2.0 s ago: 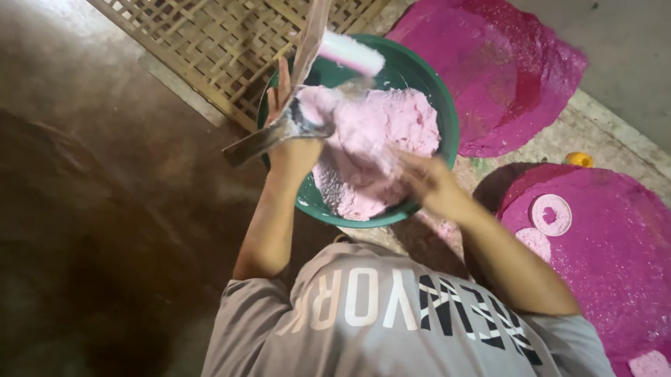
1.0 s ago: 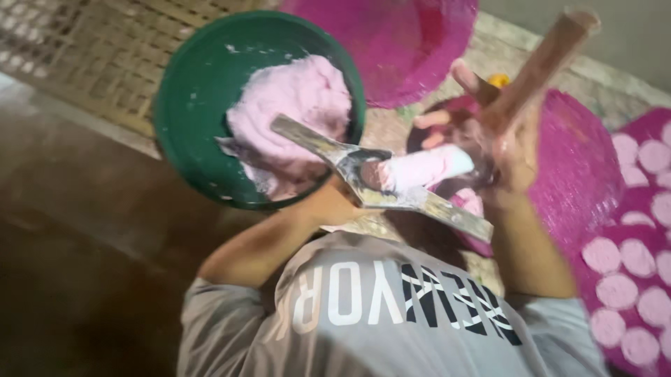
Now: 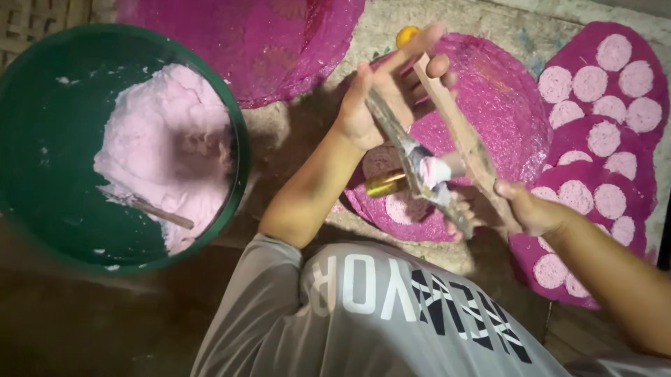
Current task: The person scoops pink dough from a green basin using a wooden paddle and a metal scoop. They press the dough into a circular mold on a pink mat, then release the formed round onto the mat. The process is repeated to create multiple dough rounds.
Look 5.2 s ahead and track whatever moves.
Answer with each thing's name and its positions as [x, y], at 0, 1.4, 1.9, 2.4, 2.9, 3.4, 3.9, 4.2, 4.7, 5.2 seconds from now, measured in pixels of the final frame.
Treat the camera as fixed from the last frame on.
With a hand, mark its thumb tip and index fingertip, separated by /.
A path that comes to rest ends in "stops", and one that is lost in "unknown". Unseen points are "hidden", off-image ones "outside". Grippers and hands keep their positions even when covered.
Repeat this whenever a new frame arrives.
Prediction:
dough press barrel with handles and brass nozzle: [421, 173] [428, 94] [492, 142] [542, 160] [539, 160] [550, 176] [538, 174] [542, 178] [534, 179] [534, 179]
wooden-handled plunger with white piston: [469, 155] [462, 89] [532, 163] [574, 195] [573, 190] [581, 210] [569, 206] [572, 211] [565, 213] [566, 213]
thin white ring mold: [383, 118] [383, 118] [383, 118] [372, 134] [402, 177] stops
round magenta mesh mat: [451, 134] [451, 134] [451, 134] [426, 129] [416, 132] [406, 136] stops
left hand: [362, 70]/[434, 36] [368, 118]/[373, 80] [355, 139]/[367, 122] [330, 122]/[332, 108] [384, 204]/[366, 144] [397, 205]/[395, 145] [409, 207]/[419, 182] [408, 204]/[417, 177] [402, 208]/[404, 155] [400, 204]/[399, 142]
right hand: [503, 178]/[453, 189] [478, 125]/[443, 133] [512, 202]/[477, 170] [548, 226]/[517, 185] [551, 225]/[516, 189] [555, 240]/[524, 203] [545, 234]/[517, 198] [546, 239]/[517, 201] [546, 241]/[509, 208] [543, 242]/[511, 204]

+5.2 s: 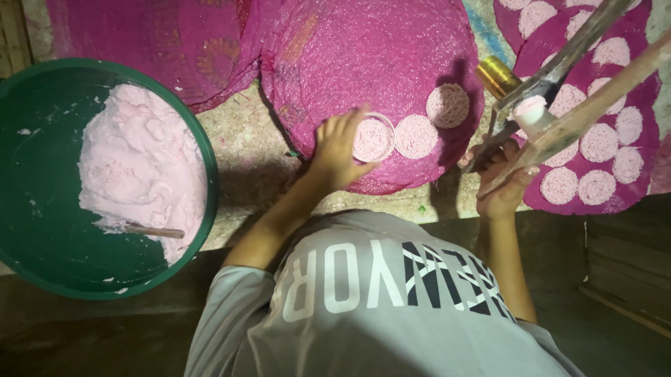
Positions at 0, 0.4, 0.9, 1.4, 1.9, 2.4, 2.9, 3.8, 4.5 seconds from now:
dough press barrel with handles and brass nozzle: [519, 107] [510, 106] [369, 132] [323, 109] [328, 91] [339, 100] [324, 93] [500, 100] [510, 100]
wooden-handled plunger with white piston: [558, 138] [549, 133] [405, 106] [342, 90] [350, 70] [356, 81] [347, 75] [537, 106] [547, 113]
thin white ring mold: [372, 137] [337, 101] [340, 111] [340, 111] [340, 111] [340, 111] [340, 111] [348, 107] [351, 107]
left hand: [377, 164]/[360, 99] [348, 119]/[318, 63] [265, 42]/[317, 13] [229, 49]/[248, 51] [245, 26]/[261, 32] [254, 34]/[270, 39] [236, 17]/[260, 24] [350, 140]/[343, 65] [349, 129]/[329, 87]
right hand: [534, 176]/[499, 139] [530, 173]/[501, 137] [436, 114]/[417, 149] [375, 96]/[398, 128] [376, 82]/[401, 108] [381, 85]/[402, 119] [374, 84]/[385, 108] [529, 152]/[487, 127] [538, 159]/[499, 129]

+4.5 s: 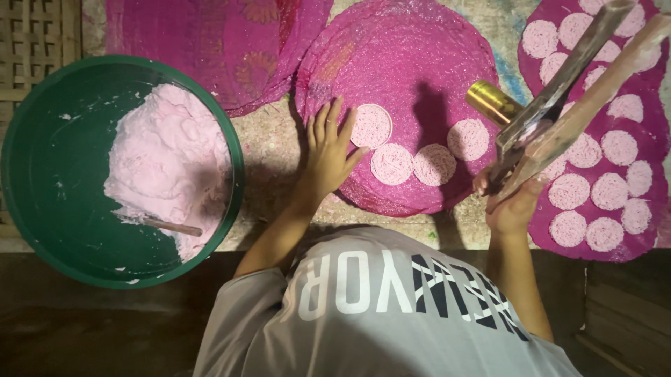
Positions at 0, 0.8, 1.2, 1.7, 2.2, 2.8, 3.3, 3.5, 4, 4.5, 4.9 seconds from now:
dough press barrel with handles and brass nozzle: [520, 128] [519, 133] [516, 136] [443, 140] [324, 356] [95, 356] outside outside outside [67, 266] [57, 267]
wooden-handled plunger with white piston: [556, 141] [553, 146] [549, 148] [474, 156] [373, 370] [174, 261] outside outside outside [24, 198] [19, 205]
wooden-handled dough paddle: [173, 227] [173, 227] [173, 227] [173, 227] [173, 227] [128, 226] [95, 225] [94, 224] [92, 220] [89, 214] [66, 258]
thin white ring mold: [370, 126] [366, 126] [365, 128] [353, 52] stops
left hand: [366, 146]/[351, 105] [369, 155]/[358, 86] [368, 154]/[360, 87] [434, 176]/[477, 87] outside/[422, 311] outside/[190, 337] [6, 261]/outside outside outside [90, 248]/[46, 233] [104, 247]/[70, 234]
right hand: [546, 183]/[509, 155] [542, 188]/[504, 162] [540, 188]/[501, 161] [457, 201]/[479, 181] [419, 368]/[410, 312] [159, 190]/[150, 195] [125, 236]/[119, 222] [110, 223]/[109, 213] [136, 240]/[136, 225] [94, 225]/[85, 210] [86, 275]/[74, 262]

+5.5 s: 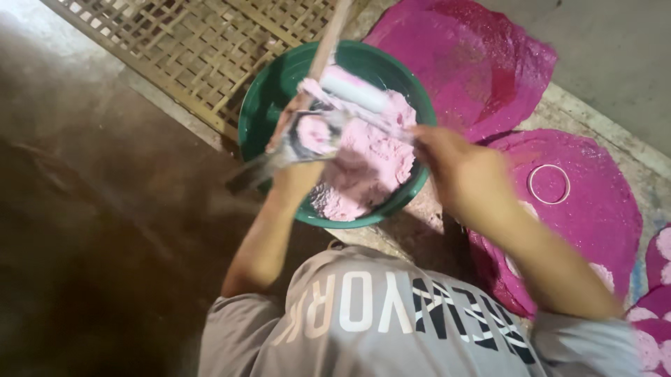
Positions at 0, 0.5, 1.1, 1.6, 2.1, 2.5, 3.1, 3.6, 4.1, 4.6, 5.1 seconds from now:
dough press barrel with handles and brass nozzle: [310, 136] [316, 124] [336, 153] [433, 231] [536, 266] [608, 300] [616, 269] [604, 263] [542, 254] [520, 227] [530, 217]
wooden-handled plunger with white piston: [327, 71] [315, 46] [409, 53] [564, 291] [582, 315] [643, 348] [658, 314] [645, 301] [593, 257] [547, 224] [557, 219]
wooden-handled dough paddle: [383, 126] [367, 135] [351, 166] [339, 189] stops
thin white ring mold: [548, 184] [548, 184] [548, 184] [548, 184] [548, 184] [548, 184] [548, 184] [499, 216] [505, 226] stops
round magenta mesh mat: [556, 220] [556, 220] [556, 220] [556, 220] [556, 220] [535, 218] [550, 229] [558, 233] stops
left hand: [342, 133]/[320, 100] [332, 119]/[309, 83] [341, 172]/[351, 171] [432, 261]/[456, 235] [519, 308]/[565, 301] [518, 178]/[507, 127] [478, 229]/[487, 202] [499, 233]/[509, 214] [538, 180]/[563, 173] [491, 146]/[503, 153] [516, 136]/[522, 150]
right hand: [423, 156]/[414, 129] [384, 154]/[378, 129] [421, 133]/[413, 79] [536, 293]/[594, 279] [573, 361]/[569, 296] [573, 359]/[587, 323] [593, 328]/[595, 282] [592, 321]/[586, 283] [603, 301]/[551, 311] [568, 252]/[542, 287] [574, 246]/[552, 260]

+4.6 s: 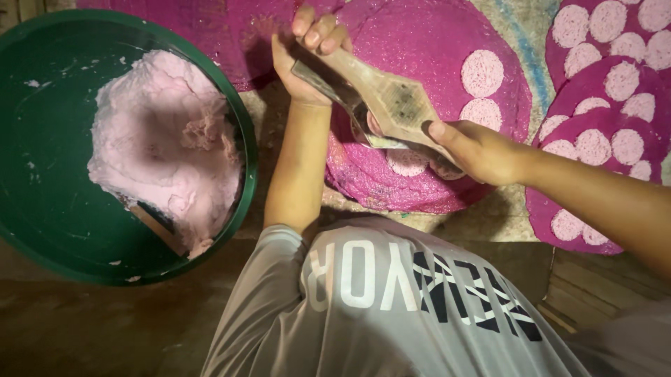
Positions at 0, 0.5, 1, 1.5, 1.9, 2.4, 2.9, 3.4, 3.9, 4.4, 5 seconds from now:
dough press barrel with handles and brass nozzle: [375, 124] [382, 102] [383, 113] [379, 98] [451, 93] [555, 145] [550, 143] [547, 141] [553, 141] [529, 131] [392, 72]
wooden-handled plunger with white piston: [402, 103] [411, 87] [412, 97] [406, 83] [496, 119] [596, 170] [585, 169] [583, 167] [588, 164] [568, 151] [421, 49]
thin white ring mold: [368, 120] [368, 120] [368, 120] [368, 120] [373, 121] [372, 124] [371, 125] [365, 126] [377, 98] [371, 71] [373, 69]
left hand: [277, 39]/[298, 39] outside/[322, 14] [306, 13]/[326, 25] outside/[327, 8] [382, 95]/[377, 75] [394, 110]/[389, 110] [357, 123]/[362, 119] [356, 152]/[366, 96] [372, 134]/[365, 51] [359, 79]/[365, 24] outside
right hand: [438, 123]/[437, 163] [441, 113]/[435, 125] [438, 113]/[444, 153] [430, 110]/[429, 129] [504, 172]/[461, 142] [561, 218]/[538, 170] [564, 216]/[527, 168] [559, 215]/[526, 164] [563, 211]/[527, 164] [544, 198]/[503, 176] [457, 62]/[461, 107]

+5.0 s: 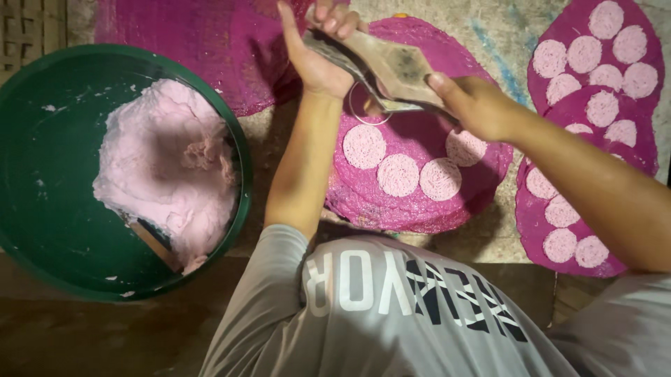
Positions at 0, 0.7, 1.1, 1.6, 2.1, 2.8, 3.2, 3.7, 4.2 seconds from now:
dough press barrel with handles and brass nozzle: [377, 92] [374, 81] [379, 102] [348, 200] [157, 334] [8, 296] [9, 288] outside [22, 284]
wooden-handled plunger with white piston: [401, 71] [390, 63] [400, 84] [454, 264] outside outside outside outside outside
wooden-handled dough paddle: [154, 245] [154, 245] [154, 245] hidden hidden [78, 241] [82, 242] [88, 243] [97, 244]
left hand: [277, 3]/[316, 24] outside/[317, 22] [298, 16]/[334, 31] [401, 180]/[403, 185] [182, 346]/[197, 334] [28, 263]/[23, 267] [21, 258]/[4, 262] outside [41, 262]/outside
right hand: [434, 81]/[445, 122] [423, 75]/[430, 96] [440, 87]/[447, 117] [443, 266]/[482, 188] outside/[372, 321] [141, 245]/[136, 230] [122, 207]/[125, 202] [130, 228]/[134, 221] [137, 214]/[136, 210]

